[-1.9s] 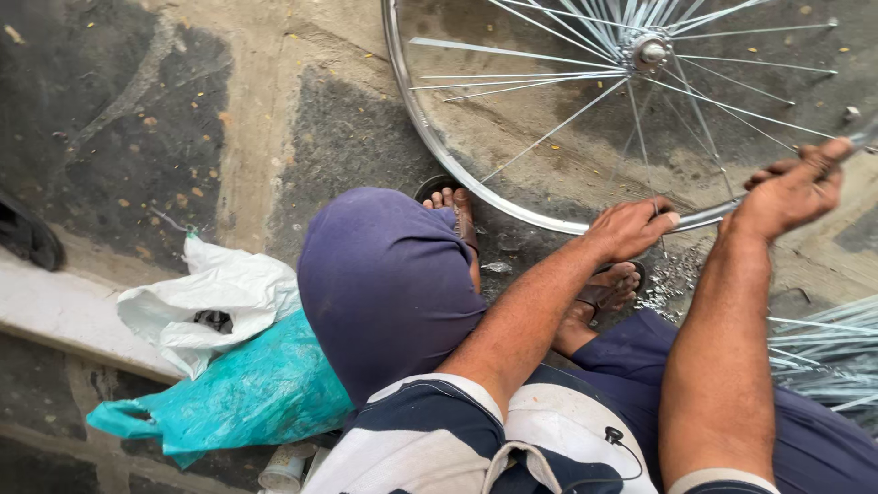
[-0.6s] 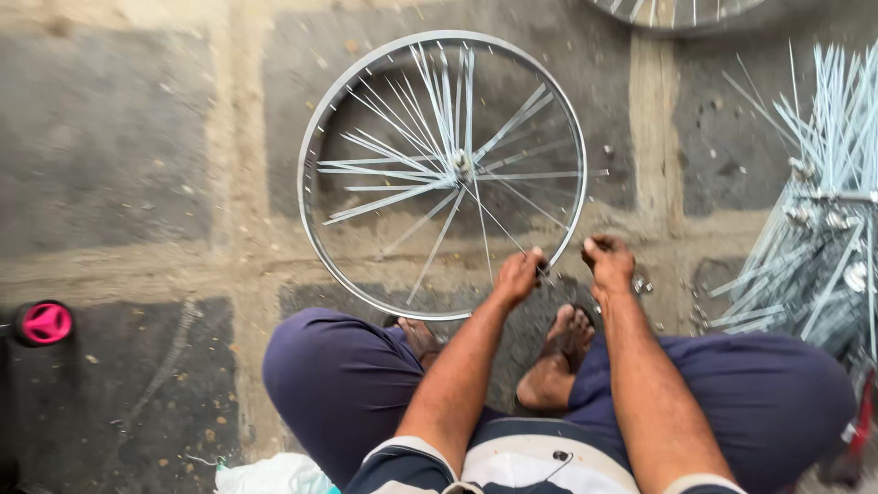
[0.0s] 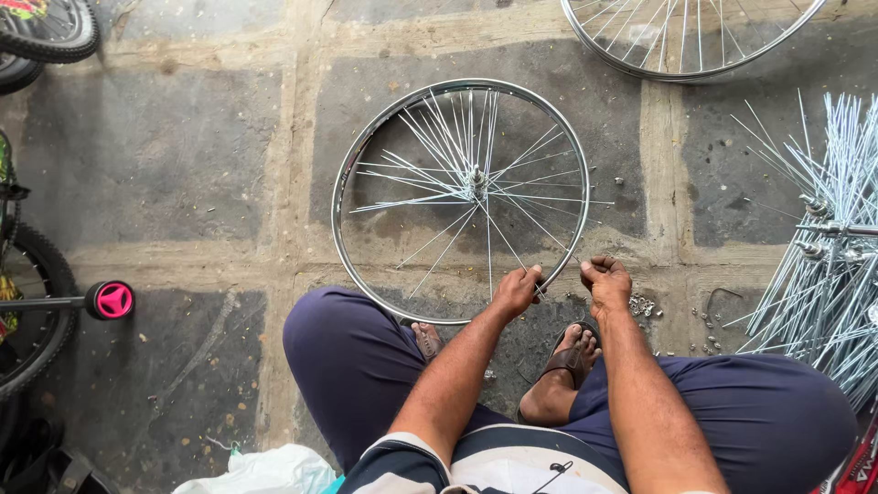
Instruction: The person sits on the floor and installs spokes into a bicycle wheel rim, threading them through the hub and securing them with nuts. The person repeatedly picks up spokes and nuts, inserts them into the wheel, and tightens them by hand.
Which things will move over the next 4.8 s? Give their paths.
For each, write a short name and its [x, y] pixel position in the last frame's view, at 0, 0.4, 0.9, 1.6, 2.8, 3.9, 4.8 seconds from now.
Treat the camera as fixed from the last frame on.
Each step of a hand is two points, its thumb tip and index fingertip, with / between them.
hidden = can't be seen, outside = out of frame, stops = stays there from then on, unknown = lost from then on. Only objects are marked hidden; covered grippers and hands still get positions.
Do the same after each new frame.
left hand: [538, 267]/[540, 285] [536, 269]/[536, 286] [531, 266]/[531, 282] [539, 267]/[540, 283] [535, 265]/[540, 281] [524, 277]/[521, 299] [524, 276]/[522, 296]
right hand: [584, 262]/[593, 257] [580, 258]/[579, 264] [574, 259]/[574, 261] [581, 262]/[583, 265] [589, 261]/[589, 264] [629, 241]/[612, 253] [613, 234]/[614, 232]

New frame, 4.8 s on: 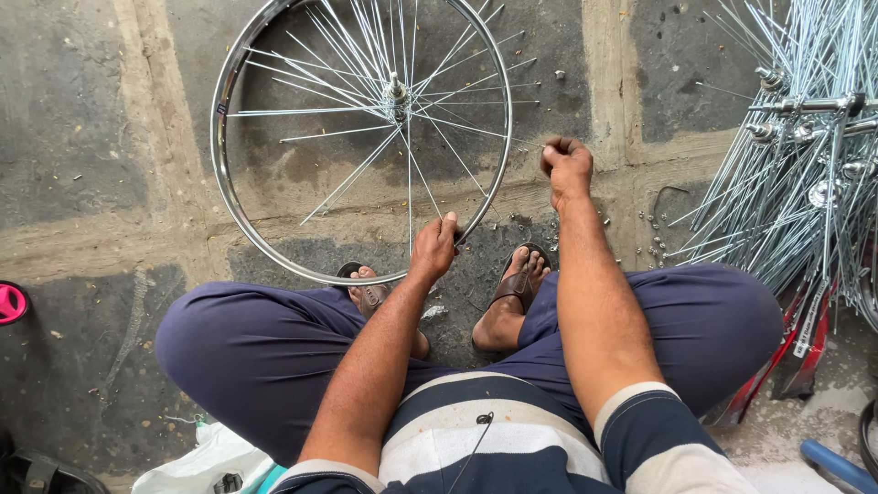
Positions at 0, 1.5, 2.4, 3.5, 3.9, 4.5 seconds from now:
silver bicycle rim: [362, 126] [366, 130] [364, 100] outside hidden hidden
left hand: [451, 213]/[454, 234] [488, 249]/[468, 246] [497, 237]/[487, 232] [493, 251]/[499, 220] [495, 262]/[500, 235] [493, 266]/[498, 243]
right hand: [546, 144]/[547, 140] [559, 154]/[561, 156] [528, 95]/[539, 97] outside unknown

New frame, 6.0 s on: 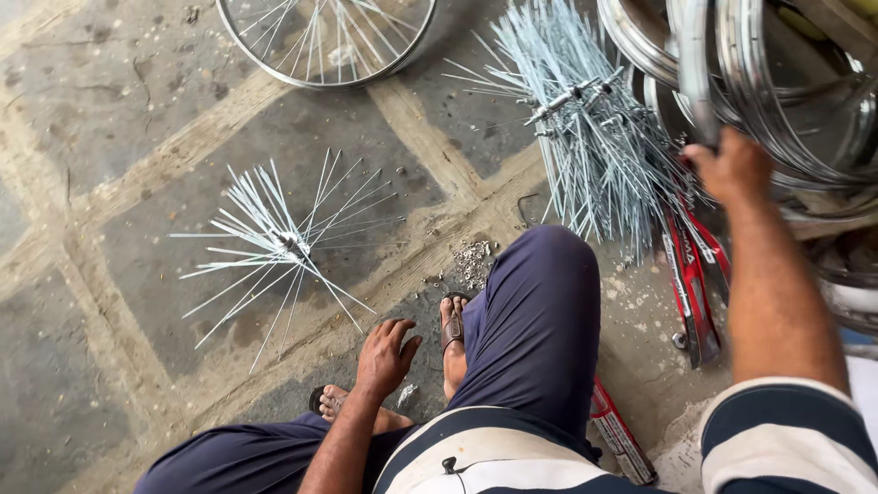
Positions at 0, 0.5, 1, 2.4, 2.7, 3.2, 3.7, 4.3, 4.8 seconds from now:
silver bicycle rim: [697, 69] [734, 103] [435, 171] [305, 245] [320, 242] [307, 241] [287, 256] [281, 259] [277, 276]
wheel hub with spokes: [292, 247] [292, 247] [292, 247] [285, 249] [287, 257] [291, 252] [284, 258] [281, 261] [281, 269]
left hand: [419, 340]/[411, 326] [417, 329]/[408, 313] [308, 312]/[315, 289] [340, 353]/[337, 368] [354, 356]/[346, 376] [331, 337]/[305, 360] [273, 247]/[273, 250] [207, 304]/[196, 324] [351, 287]/[358, 291]
right hand: [689, 149]/[725, 144] [668, 186]/[719, 185] [436, 233]/[456, 205] [361, 298]/[368, 299] [365, 307]/[366, 280] [363, 303]/[364, 307] [363, 307]/[365, 311] [361, 305]/[362, 308] [362, 303]/[372, 306]

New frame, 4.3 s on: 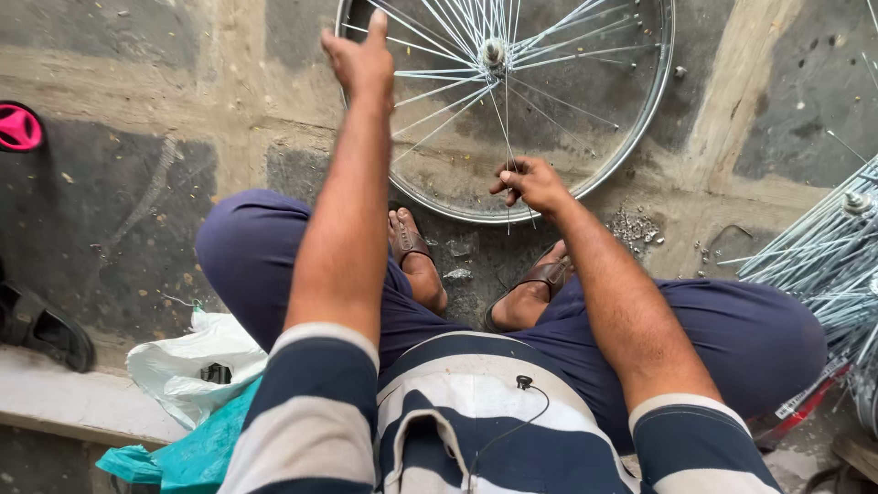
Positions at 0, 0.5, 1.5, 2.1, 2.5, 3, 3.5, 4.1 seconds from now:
silver bicycle rim: [505, 60] [496, 84] [496, 84] [496, 84] [496, 84] [480, 93] [467, 89] [473, 81]
wheel hub with spokes: [492, 56] [488, 68] [500, 81] [498, 94] [494, 108] [496, 95] [496, 88] [505, 80]
small silver spoke nut: hidden hidden hidden hidden hidden [579, 218] [558, 242] [558, 236]
left hand: [378, 18]/[345, 26] [516, 152]/[514, 159] [532, 167]/[506, 140] [538, 169]/[508, 138] [538, 169]/[515, 144] [551, 207]/[545, 208] [550, 194]/[541, 205] [556, 198]/[545, 211]
right hand: [503, 175]/[498, 176] [511, 179]/[510, 185] [588, 222]/[598, 211] [590, 219]/[595, 209] [572, 210]/[574, 211] [585, 212]/[585, 212] [563, 242]/[564, 240] [562, 240]/[564, 234]

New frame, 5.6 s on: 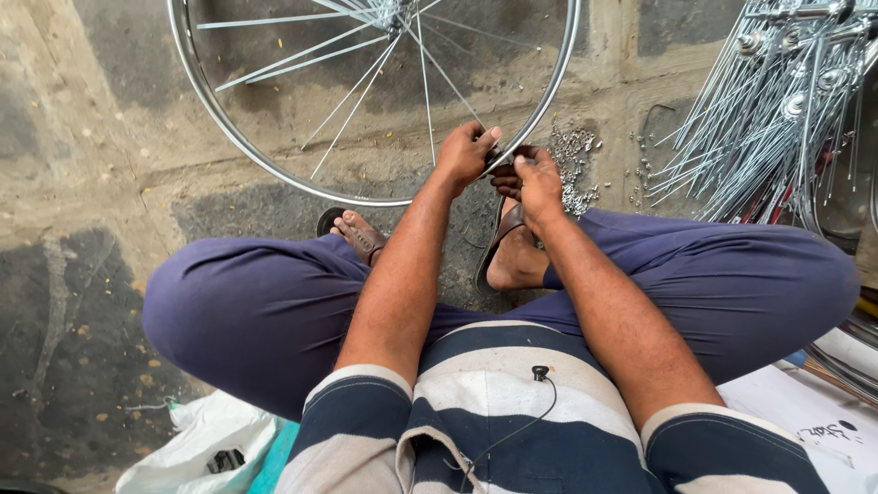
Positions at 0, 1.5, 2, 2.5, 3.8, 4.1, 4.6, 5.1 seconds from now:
silver bicycle rim: [373, 21] [376, 19] [381, 25] [381, 22] [381, 63] [373, 63] [370, 45] [380, 10]
wheel hub with spokes: [398, 14] [397, 14] [395, 15] [391, 12] [394, 55] [393, 61] [382, 43] [387, 18]
left hand: [498, 130]/[492, 146] [496, 125]/[492, 143] [492, 122]/[487, 141] [498, 123]/[495, 138] [484, 156]/[470, 159] [478, 135]/[477, 152] [477, 133]/[475, 145] [484, 129]/[468, 132]
right hand: [516, 160]/[516, 153] [513, 157]/[520, 148] [512, 157]/[514, 143] [512, 155]/[521, 146] [522, 137]/[530, 125] [548, 123]/[541, 121] [500, 185]/[505, 177] [486, 174]/[490, 174]

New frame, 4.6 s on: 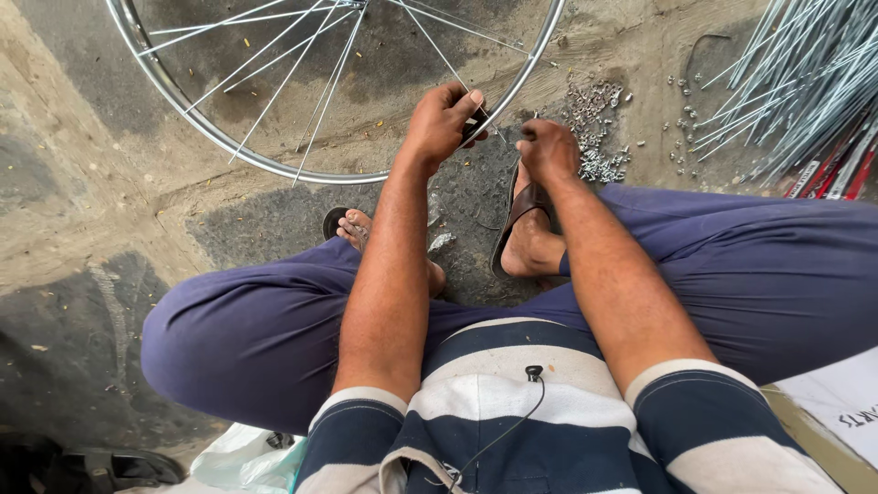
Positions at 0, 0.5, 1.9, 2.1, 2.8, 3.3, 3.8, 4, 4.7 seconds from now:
silver bicycle rim: [336, 11] outside outside outside [340, 5] [335, 3] outside stops
wheel hub with spokes: [357, 3] outside outside outside outside outside stops
left hand: [479, 92]/[479, 106] [485, 87]/[468, 92] [503, 100]/[508, 105] [496, 102]/[503, 105] [503, 102]/[507, 104] [502, 117]/[501, 79] stops
right hand: [519, 143]/[524, 132] [503, 131]/[507, 131] [503, 98]/[515, 97] [504, 121]/[506, 108] [509, 112]/[512, 105] [534, 119]/[533, 108] [525, 132]/[526, 124] stops

